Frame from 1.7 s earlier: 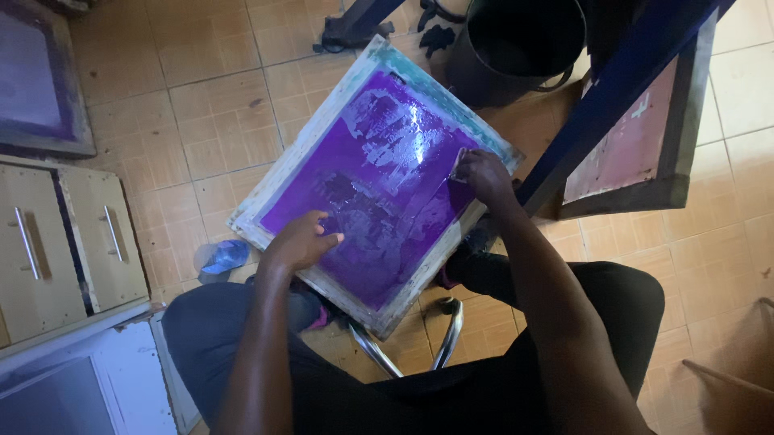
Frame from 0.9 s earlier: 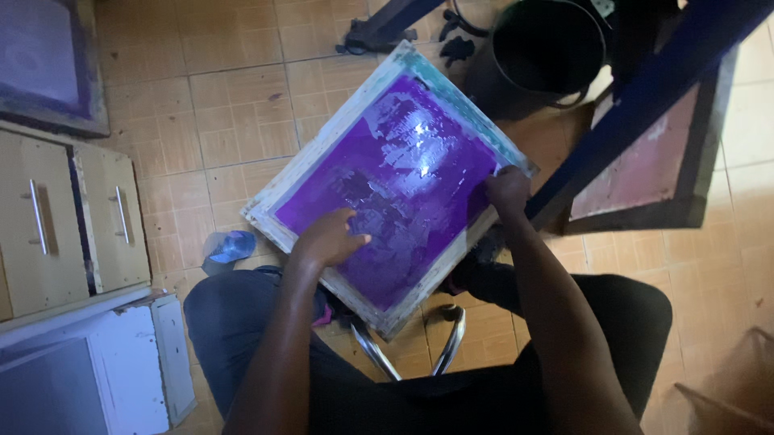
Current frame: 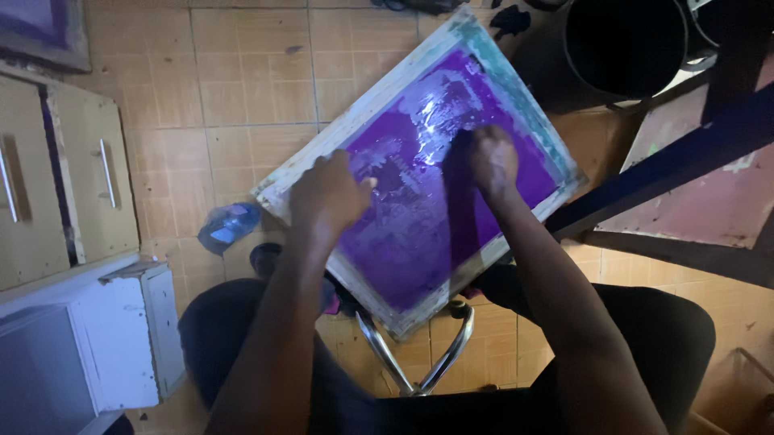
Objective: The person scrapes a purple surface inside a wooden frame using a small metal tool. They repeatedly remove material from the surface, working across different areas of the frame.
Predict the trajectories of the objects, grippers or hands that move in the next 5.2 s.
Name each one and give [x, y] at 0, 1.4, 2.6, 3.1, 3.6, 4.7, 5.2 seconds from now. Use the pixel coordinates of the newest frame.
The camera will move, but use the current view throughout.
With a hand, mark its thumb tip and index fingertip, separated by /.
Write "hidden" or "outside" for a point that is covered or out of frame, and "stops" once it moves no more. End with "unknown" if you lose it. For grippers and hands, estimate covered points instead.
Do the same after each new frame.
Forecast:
small metal scraper: [474, 135] [395, 113] [470, 87] [484, 113] [496, 140] [523, 157] [497, 138]
left hand: [372, 181]/[346, 163] [376, 190]/[360, 170] [379, 190]/[364, 174] [391, 188]/[375, 169] [398, 188]/[384, 165] [364, 159]/[350, 141] [358, 157]/[344, 135]
right hand: [479, 144]/[476, 140] [418, 123]/[405, 125] [477, 96]/[468, 96] [494, 124]/[483, 121] [509, 150]/[497, 144] [525, 164]/[531, 145] [488, 150]/[506, 138]

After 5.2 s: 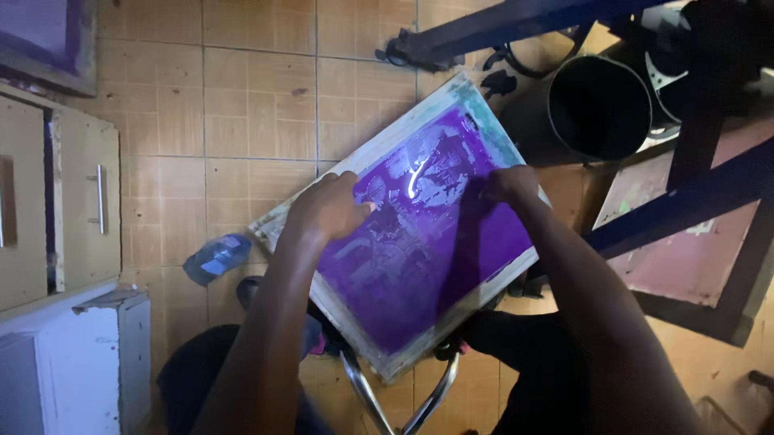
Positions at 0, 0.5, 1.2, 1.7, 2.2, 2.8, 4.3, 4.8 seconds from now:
small metal scraper: [489, 187] [465, 157] [449, 120] [461, 113] [445, 123] [400, 143] [439, 172] [477, 168]
left hand: [369, 205]/[355, 182] [369, 205]/[355, 185] [338, 216]/[324, 193] [319, 220]/[305, 196] [334, 216]/[318, 196] [342, 213]/[325, 192] [403, 196]/[390, 176] [422, 193]/[409, 173]
right hand: [480, 197]/[496, 188] [458, 163]/[478, 152] [446, 119]/[451, 117] [465, 115]/[466, 113] [445, 122]/[444, 119] [401, 151]/[406, 149] [446, 187]/[438, 184] [486, 184]/[476, 181]

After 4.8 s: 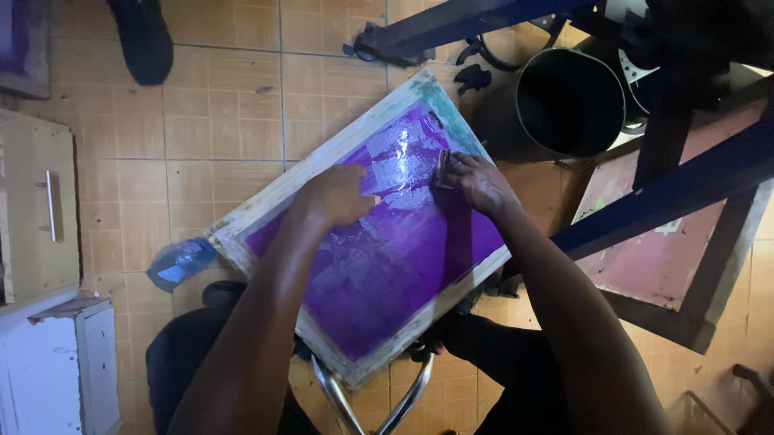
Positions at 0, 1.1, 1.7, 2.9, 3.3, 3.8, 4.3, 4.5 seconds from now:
small metal scraper: [443, 168] [467, 179] [461, 166] [424, 173] [414, 159] [407, 141] [383, 140] [366, 153]
left hand: [374, 196]/[364, 174] [394, 195]/[383, 176] [377, 195]/[366, 175] [318, 200]/[306, 176] [291, 203]/[280, 181] [255, 217]/[243, 195] [254, 212]/[246, 193] [262, 213]/[250, 192]
right hand: [452, 184]/[442, 180] [472, 187]/[463, 183] [464, 166]/[467, 167] [423, 182]/[431, 168] [414, 164]/[420, 151] [412, 144]/[419, 142] [387, 148]/[396, 149] [374, 159]/[384, 163]

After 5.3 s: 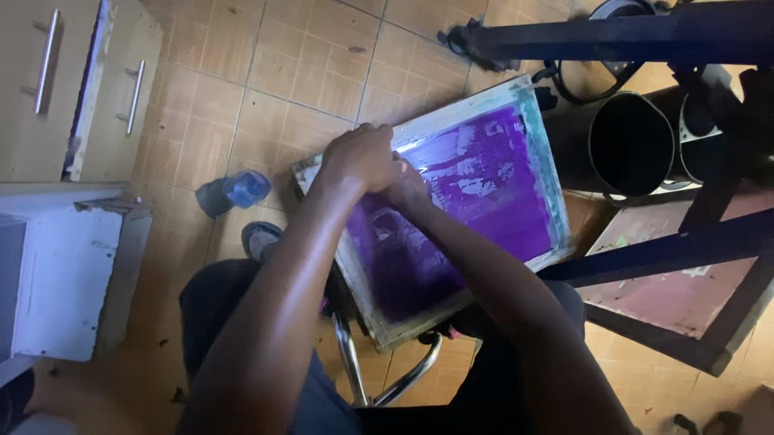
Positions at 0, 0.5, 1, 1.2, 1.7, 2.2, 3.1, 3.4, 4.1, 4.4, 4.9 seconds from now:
small metal scraper: hidden hidden [367, 195] [365, 203] [385, 217] [403, 204] [472, 187] [501, 204] [556, 249] [528, 235] [533, 248]
left hand: [398, 158]/[390, 141] [373, 166]/[370, 152] [370, 214]/[356, 188] [377, 224]/[359, 195] [371, 240]/[357, 210] [380, 240]/[368, 213] [424, 247]/[413, 218] [416, 246]/[404, 223] [410, 320]/[403, 287] [413, 306]/[399, 276] [386, 335]/[375, 302]
right hand: [386, 183]/[383, 172] [359, 189]/[357, 180] [350, 214]/[351, 203] [350, 231]/[345, 223] [390, 240]/[387, 237] [411, 218]/[398, 214] [479, 202]/[472, 197] [503, 214]/[495, 206] [554, 254]/[547, 240] [526, 243]/[526, 235] [536, 254]/[530, 248]

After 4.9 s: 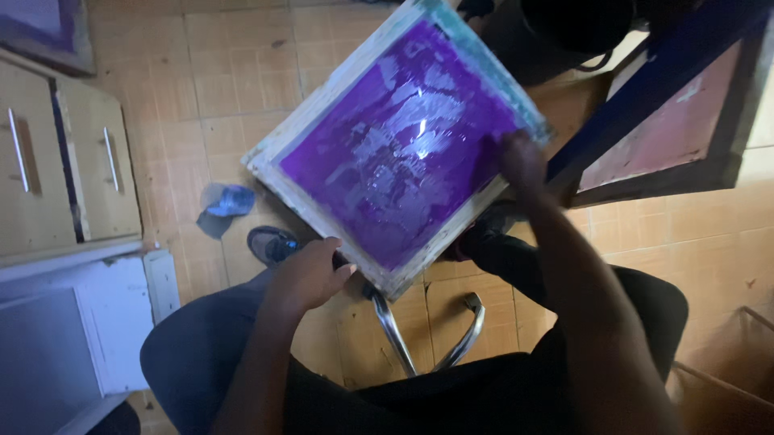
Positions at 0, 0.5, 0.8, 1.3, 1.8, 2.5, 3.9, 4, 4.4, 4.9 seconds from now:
small metal scraper: [499, 144] [520, 136] [491, 145] [448, 185] [423, 210] [390, 197] [298, 152] [293, 153] [288, 161] [304, 178]
left hand: [348, 265]/[337, 243] [350, 266]/[338, 249] [343, 250]/[328, 229] [334, 235]/[324, 220] [331, 231]/[322, 213] [316, 230]/[309, 218] [298, 218]/[296, 222] [298, 220]/[297, 224] [291, 219]/[295, 225] [298, 220]/[294, 216]
right hand: [503, 147]/[499, 145] [517, 134]/[515, 135] [486, 157]/[488, 156] [442, 193]/[451, 193] [416, 215]/[425, 214] [382, 204]/[393, 204] [294, 159]/[304, 157] [284, 162]/[297, 160] [284, 173]/[292, 169] [307, 190]/[301, 186]

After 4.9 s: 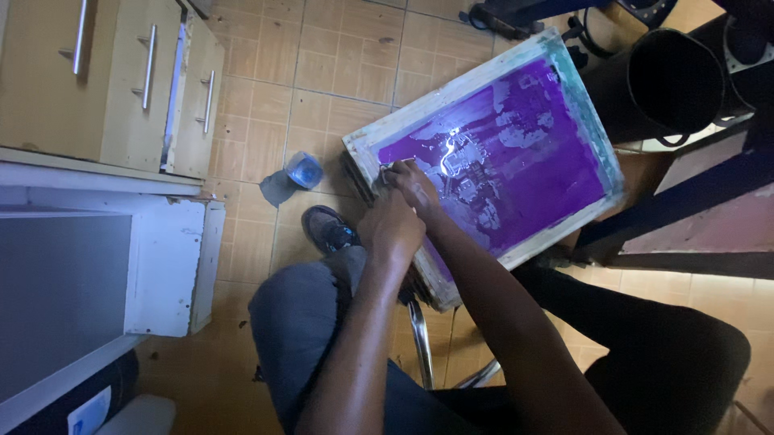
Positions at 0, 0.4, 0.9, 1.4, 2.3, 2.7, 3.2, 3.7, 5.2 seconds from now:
small metal scraper: [388, 174] [415, 191] [424, 236] [442, 254] [463, 240] [489, 231] [514, 219] [523, 221] [471, 180]
left hand: [412, 213]/[401, 208] [411, 209]/[399, 203] [417, 212]/[407, 204] [426, 221]/[416, 213] [435, 221]/[420, 214] [455, 218]/[440, 211] [454, 219]/[437, 210] [455, 218]/[440, 204] [404, 217]/[386, 205]
right hand: [388, 185]/[383, 180] [405, 218]/[405, 211] [431, 251]/[423, 247] [444, 271]/[437, 269] [470, 258]/[463, 246] [502, 248]/[488, 241] [525, 229]/[508, 231] [532, 233]/[526, 225] [466, 167]/[478, 176]

